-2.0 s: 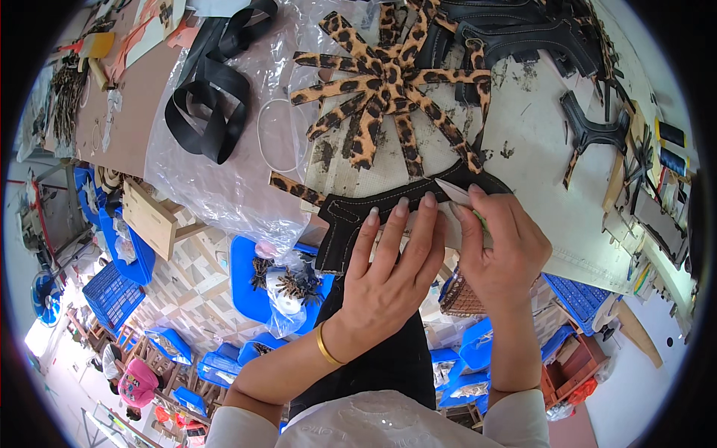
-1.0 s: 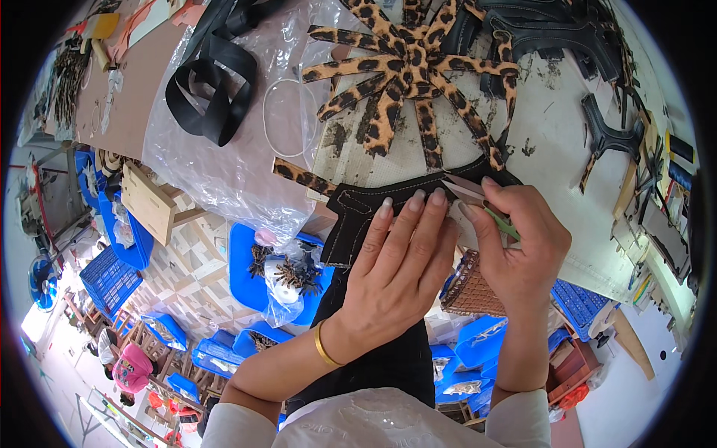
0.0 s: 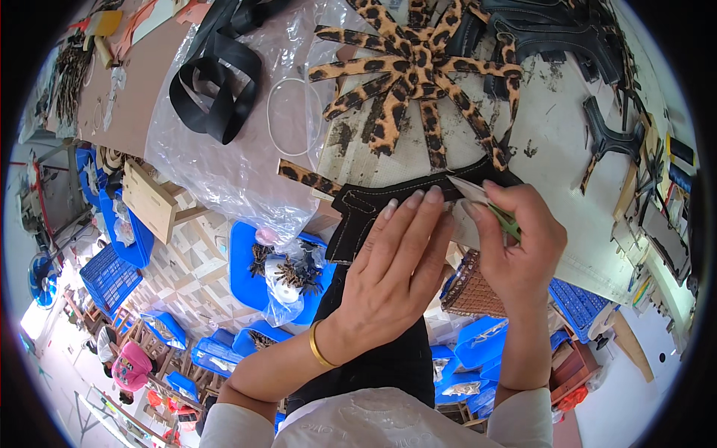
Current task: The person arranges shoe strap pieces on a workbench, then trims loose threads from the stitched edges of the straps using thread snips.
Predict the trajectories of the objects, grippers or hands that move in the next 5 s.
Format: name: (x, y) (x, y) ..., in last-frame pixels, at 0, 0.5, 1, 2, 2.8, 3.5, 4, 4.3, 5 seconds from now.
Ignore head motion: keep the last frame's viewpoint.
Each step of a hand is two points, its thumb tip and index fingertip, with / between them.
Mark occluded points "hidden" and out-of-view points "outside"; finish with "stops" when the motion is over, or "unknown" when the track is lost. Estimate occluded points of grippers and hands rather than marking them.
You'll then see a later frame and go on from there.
green-handled thread snips: (488, 205) (475, 204) (472, 206) (469, 210) (461, 213) (462, 211) (451, 214) (456, 215) (450, 212)
left hand: (436, 267)/(447, 219) (413, 257)/(423, 216) (423, 265)/(425, 217) (419, 262)/(424, 216) (395, 252)/(397, 216) (393, 253)/(397, 216) (384, 253)/(401, 213) stops
right hand: (473, 203)/(485, 194) (465, 205)/(474, 187) (462, 208)/(473, 197) (461, 208)/(469, 193) (448, 212)/(459, 198) (448, 211)/(459, 203) (441, 212)/(452, 198) stops

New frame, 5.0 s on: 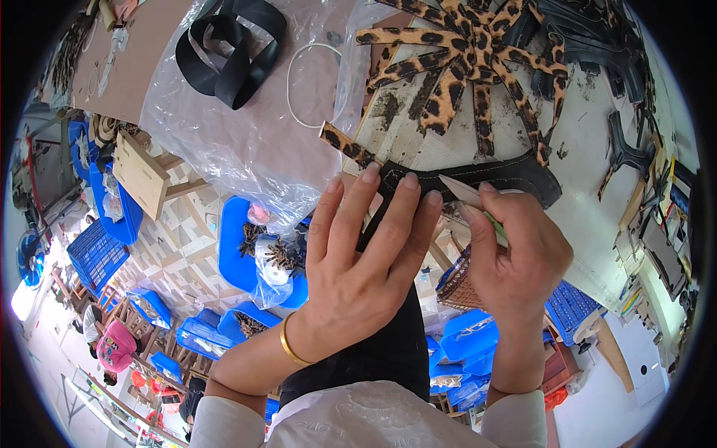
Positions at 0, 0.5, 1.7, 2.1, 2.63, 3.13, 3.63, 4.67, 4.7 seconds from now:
green-handled thread snips: (481, 205) (502, 210) (507, 210) (509, 205) (505, 212) (508, 215) (509, 216) (511, 231) (512, 232)
black stitched shoe strap with leopard-print tab: (460, 179) (485, 180) (485, 176) (486, 181) (495, 184) (496, 184) (497, 182) (505, 185) (505, 185)
left hand: (405, 242)/(432, 202) (424, 248)/(457, 206) (425, 245)/(456, 207) (425, 248)/(457, 207) (433, 256)/(446, 204) (430, 260)/(447, 205) (436, 259)/(447, 206) (436, 259)/(452, 209) (437, 258)/(452, 211)
right hand: (474, 204)/(484, 193) (486, 207)/(510, 189) (494, 205)/(511, 183) (491, 208)/(505, 194) (490, 209)/(508, 197) (494, 213)/(510, 198) (500, 217)/(512, 197) (499, 227)/(518, 217) (499, 227)/(518, 217)

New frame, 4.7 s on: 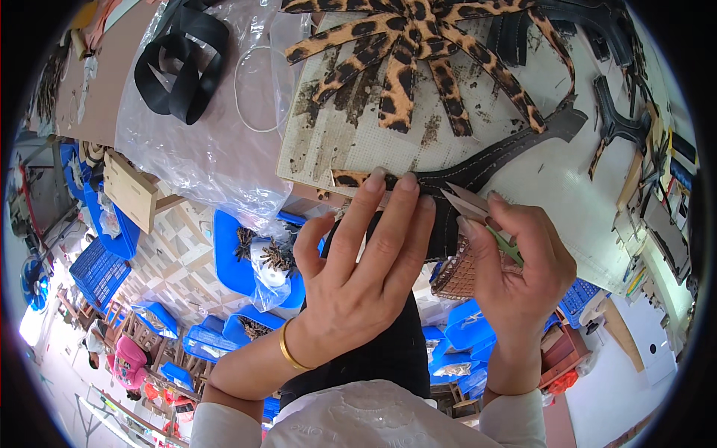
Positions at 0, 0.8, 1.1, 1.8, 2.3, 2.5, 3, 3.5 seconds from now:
left hand: (406, 255)/(415, 203) (401, 249)/(424, 207) (404, 243)/(420, 205) (405, 251)/(425, 212) (413, 249)/(424, 206) (414, 248)/(426, 205) stops

